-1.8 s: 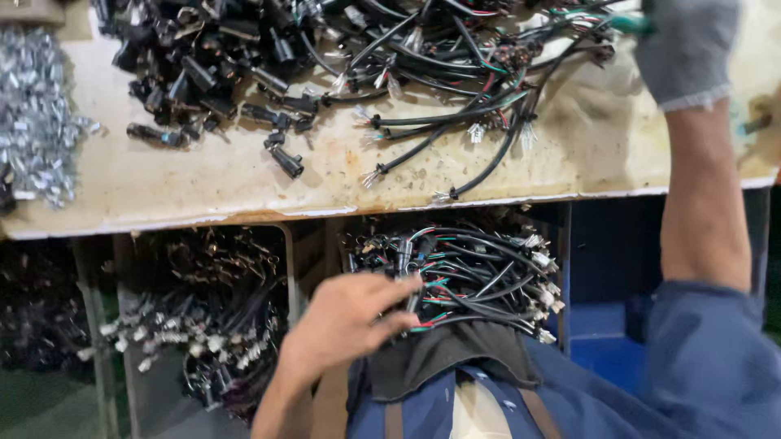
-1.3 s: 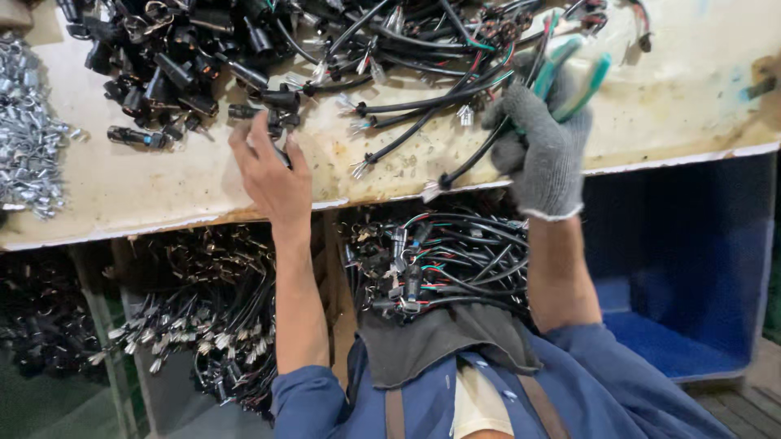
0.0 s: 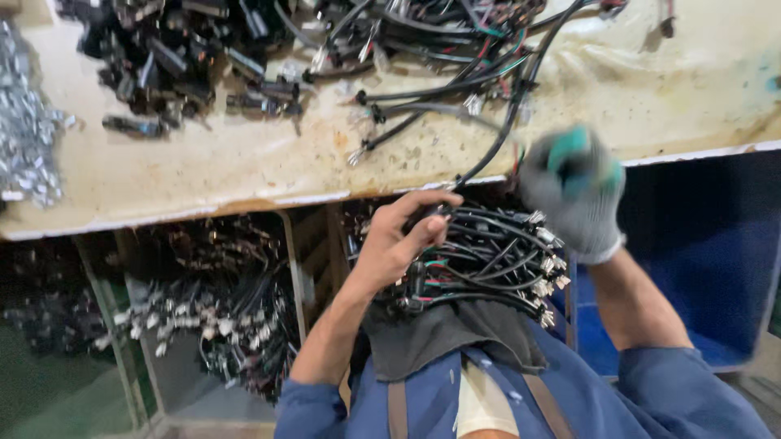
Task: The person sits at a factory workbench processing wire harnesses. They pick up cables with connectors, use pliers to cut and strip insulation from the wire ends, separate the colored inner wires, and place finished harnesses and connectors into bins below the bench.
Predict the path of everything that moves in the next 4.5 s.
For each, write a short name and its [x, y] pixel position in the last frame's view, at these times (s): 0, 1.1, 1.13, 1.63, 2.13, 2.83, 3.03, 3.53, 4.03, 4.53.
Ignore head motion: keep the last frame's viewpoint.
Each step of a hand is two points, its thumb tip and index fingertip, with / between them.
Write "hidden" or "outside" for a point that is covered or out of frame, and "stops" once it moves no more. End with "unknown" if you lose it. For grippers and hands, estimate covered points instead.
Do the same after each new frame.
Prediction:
pliers with green and cream handles: [574, 161] hidden hidden [563, 160] [623, 176] [620, 244] [593, 180] [671, 16] [568, 107] [552, 237]
black ignition lock barrel: [430, 217] [404, 274] [409, 280] [418, 278] [418, 278] [418, 278] [418, 278] [418, 278] [418, 278] hidden
black cable with colored wires: [458, 112] [507, 313] [487, 310] [479, 289] [479, 289] hidden hidden hidden hidden hidden
black ignition lock barrel: [281, 89] [281, 89] [281, 89] [331, 146] [375, 198] [427, 237] [427, 229] [405, 247] [405, 247] hidden
black cable with colored wires: hidden hidden hidden [506, 139] [488, 172] [392, 217] [388, 202] [475, 207] [475, 207] hidden
black ignition lock barrel: [245, 104] [245, 104] [245, 104] [245, 104] [245, 104] [245, 104] [245, 104] [245, 104] [249, 110] [404, 211]
black cable with colored wires: hidden hidden hidden hidden hidden hidden hidden hidden [586, 30] [479, 131]
left hand: [442, 222]/[453, 204] [406, 278]/[428, 217] [405, 285]/[422, 226] [292, 86]/[278, 57] [370, 192]/[380, 169] [453, 248]/[450, 215] [449, 239]/[441, 194] [365, 236]/[372, 218] [270, 118]/[239, 94] [417, 224]/[426, 192]
right hand: [525, 155]/[529, 149] [631, 5]/outside [631, 5]/outside [561, 153]/[576, 158] [547, 170]/[566, 169] [539, 228]/[547, 225] [522, 213]/[533, 208] [683, 29]/[685, 25] [575, 108]/[592, 104] [474, 230]/[484, 229]

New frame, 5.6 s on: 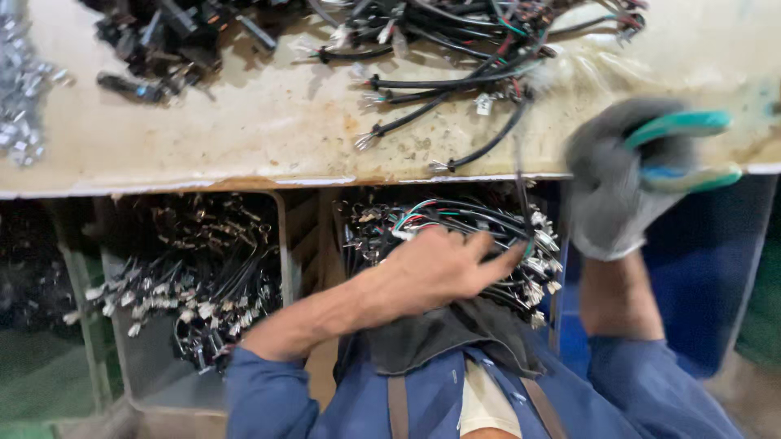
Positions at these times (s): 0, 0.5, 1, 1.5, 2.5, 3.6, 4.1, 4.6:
pliers with green and cream handles: [665, 152] [496, 143] [530, 115] [487, 137] [440, 244] [684, 146] outside [430, 131]
black cable with colored wires: [521, 189] [479, 207] [479, 207] [479, 207] hidden hidden hidden hidden
black ignition lock barrel: hidden hidden hidden outside [398, 205] [498, 270] [412, 305] [414, 291]
black cable with colored wires: hidden [480, 30] [493, 25] [479, 24] [430, 104] [517, 159] [490, 244] [462, 215]
bunch of black cables: hidden hidden hidden hidden hidden hidden [448, 87] [402, 65]
left hand: [467, 275]/[496, 243] [390, 205]/[402, 181] unknown
right hand: [587, 134]/[593, 121] [507, 110]/[514, 111] [530, 137]/[541, 102] [499, 133]/[504, 116] [435, 223]/[437, 206] [587, 90]/[608, 89] outside [450, 94]/[458, 80]

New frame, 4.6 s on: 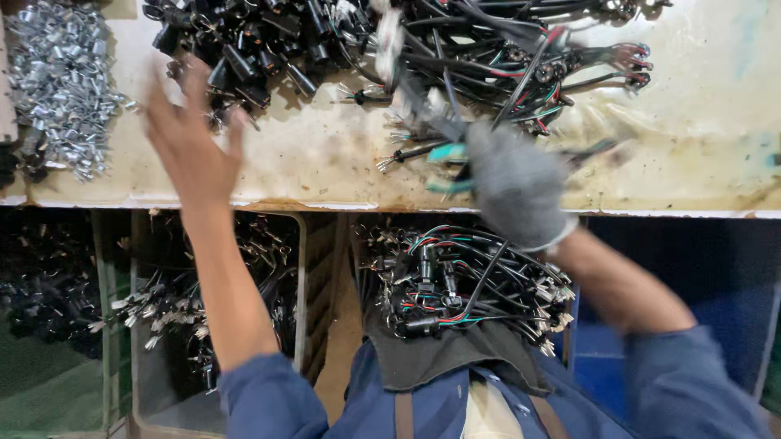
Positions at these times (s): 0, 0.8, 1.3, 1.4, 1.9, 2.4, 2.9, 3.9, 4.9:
pliers with green and cream handles: [458, 168] [437, 147] [560, 90] [575, 161] [574, 183] [484, 296] [546, 234] [554, 211] [547, 179]
black cable with colored wires: [488, 271] [488, 271] [488, 271] [488, 271] [488, 271] [488, 271] [488, 271] [512, 213] hidden
bunch of black cables: [433, 110] [485, 113] [485, 113] [485, 113] [485, 113] [485, 113] [485, 113] [485, 113] hidden
black ignition lock barrel: hidden hidden [327, 156] [334, 173] [409, 226] [467, 245] [482, 249] hidden [447, 321]
black cable with colored wires: hidden hidden hidden [468, 139] [504, 162] [441, 189] [450, 178] [548, 305] [519, 307]
left hand: [255, 121]/[217, 65] [371, 148]/[360, 116] [337, 170]/[321, 159] [345, 185]/[320, 168] [412, 210]/[421, 209] [485, 261]/[495, 227] [487, 264]/[494, 226] [482, 294]/[515, 264] [401, 152]/[405, 129]
right hand: [477, 137]/[484, 126] [468, 150]/[473, 97] [563, 91]/[568, 86] [570, 141]/[581, 140] [576, 183]/[594, 172] [498, 268]/[497, 254] [504, 245]/[507, 234] [532, 211]/[526, 195] [546, 187]/[552, 154]

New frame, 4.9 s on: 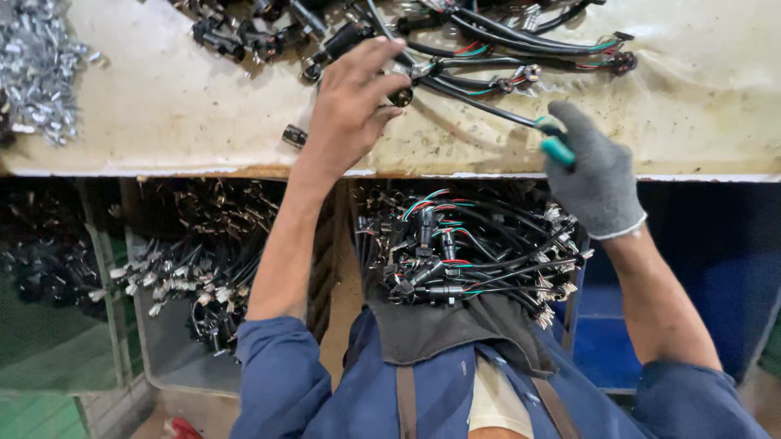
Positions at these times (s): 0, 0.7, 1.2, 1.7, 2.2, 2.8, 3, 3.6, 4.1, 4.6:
pliers with green and cream handles: [555, 139] [472, 279] [538, 181] [670, 211] [723, 178] [555, 121] [488, 104] [488, 176] [555, 137] [608, 199]
black ignition lock barrel: [398, 95] [464, 192] [467, 205] [463, 233] [469, 252] [442, 247] [434, 246] [428, 227] hidden hidden
black cable with colored wires: [482, 106] [398, 178] [462, 108] [454, 145] [444, 186] [534, 229] [513, 238] [498, 217] hidden hidden
black ignition lock barrel: hidden [377, 98] [377, 98] [377, 98] [377, 98] [377, 98] [377, 98] [364, 114] [451, 192] [440, 204]
black cable with colored wires: hidden hidden hidden hidden hidden hidden hidden [423, 90] [446, 89] [408, 129]
left hand: [394, 110]/[399, 83] [466, 200]/[475, 173] [476, 217]/[476, 183] [477, 241]/[484, 209] [485, 265]/[497, 234] [444, 273]/[482, 225] [437, 277]/[441, 232] [374, 136]/[368, 96] [453, 195]/[466, 180] [459, 208]/[462, 185]
right hand: [553, 148]/[562, 110] [471, 247]/[455, 225] [490, 193]/[495, 183] [573, 212]/[568, 231] [628, 211]/[614, 220] [525, 128]/[532, 120] [499, 98]/[512, 88] [499, 163]/[500, 151] [506, 161]/[514, 146] [507, 193]/[516, 193]

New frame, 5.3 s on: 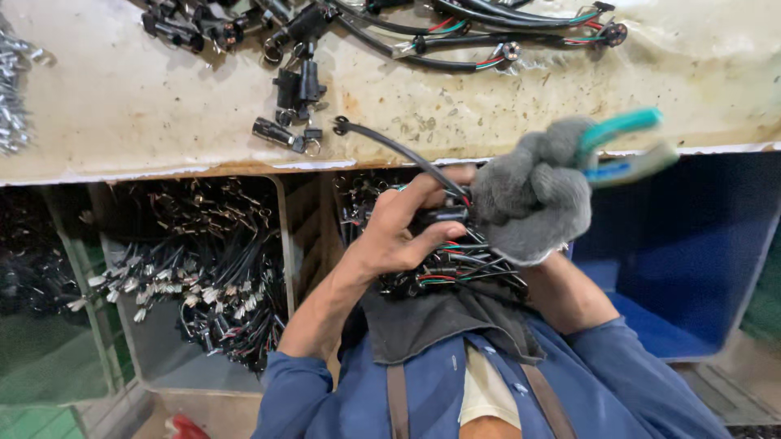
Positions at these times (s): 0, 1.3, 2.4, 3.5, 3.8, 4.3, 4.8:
pliers with green and cream handles: [607, 151] [496, 97] [500, 209] [547, 99] [540, 128] [512, 147] [519, 128]
black ignition lock barrel: [442, 216] [411, 211] [411, 211] [411, 211] [411, 211] [411, 211] hidden
black cable with colored wires: [405, 152] [486, 194] [486, 194] [486, 194] [486, 194] hidden hidden
black ignition lock barrel: [272, 132] [272, 132] [430, 207] [417, 270] [417, 270] [417, 270] hidden
black cable with colored wires: hidden [406, 64] [385, 127] [500, 251] [500, 251] hidden hidden
black ignition lock barrel: hidden hidden [310, 81] [310, 81] [320, 68] [336, 71] [442, 202]
black cable with colored wires: hidden hidden hidden [458, 58] [454, 80] [450, 71] [459, 62]
left hand: [469, 226]/[470, 168] [368, 205]/[346, 164] [451, 209]/[451, 181] [341, 132]/[308, 87] [317, 93]/[287, 54] [345, 91]/[327, 64] [444, 217]/[451, 188]
right hand: [536, 175]/[539, 180] [503, 100]/[498, 66] [467, 201]/[467, 195] [550, 86]/[560, 73] [548, 138]/[544, 113] [523, 151]/[535, 128] [512, 137]/[515, 117]

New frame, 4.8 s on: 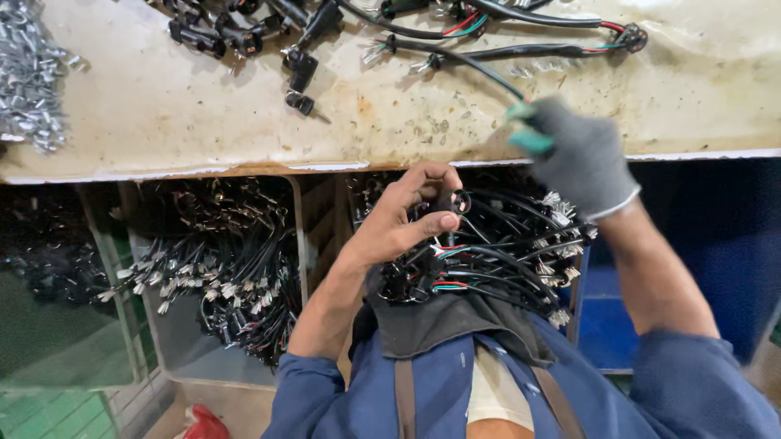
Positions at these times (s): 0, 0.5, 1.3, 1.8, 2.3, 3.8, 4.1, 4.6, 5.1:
pliers with green and cream handles: [530, 128] [517, 209] [674, 184] [684, 133] [620, 128] [580, 170] [529, 203] [656, 195] [629, 163]
black ignition lock barrel: [451, 201] [448, 198] [456, 219] [458, 239] [476, 224] [434, 285] hidden hidden hidden
black cable with colored wires: [470, 63] [382, 149] [389, 169] [410, 190] [439, 165] [518, 280] hidden hidden hidden
black ignition lock barrel: hidden hidden hidden hidden hidden [441, 182] [456, 204] [459, 222] [459, 240]
black cable with colored wires: hidden hidden hidden hidden hidden [457, 99] [400, 130] [415, 147] [418, 161]
left hand: [453, 216]/[461, 187] [466, 209]/[470, 178] [469, 228]/[473, 195] [475, 252]/[479, 219] [481, 247]/[493, 195] [456, 207]/[458, 168] [472, 216]/[475, 172] [476, 240]/[478, 204] [492, 259]/[497, 219]
right hand: [522, 137]/[526, 117] [488, 190]/[497, 186] [568, 173]/[563, 191] [593, 157]/[592, 165] [554, 152]/[560, 143] [530, 163]/[541, 155] [482, 191]/[484, 188] [572, 190]/[572, 219] [549, 187]/[547, 193]

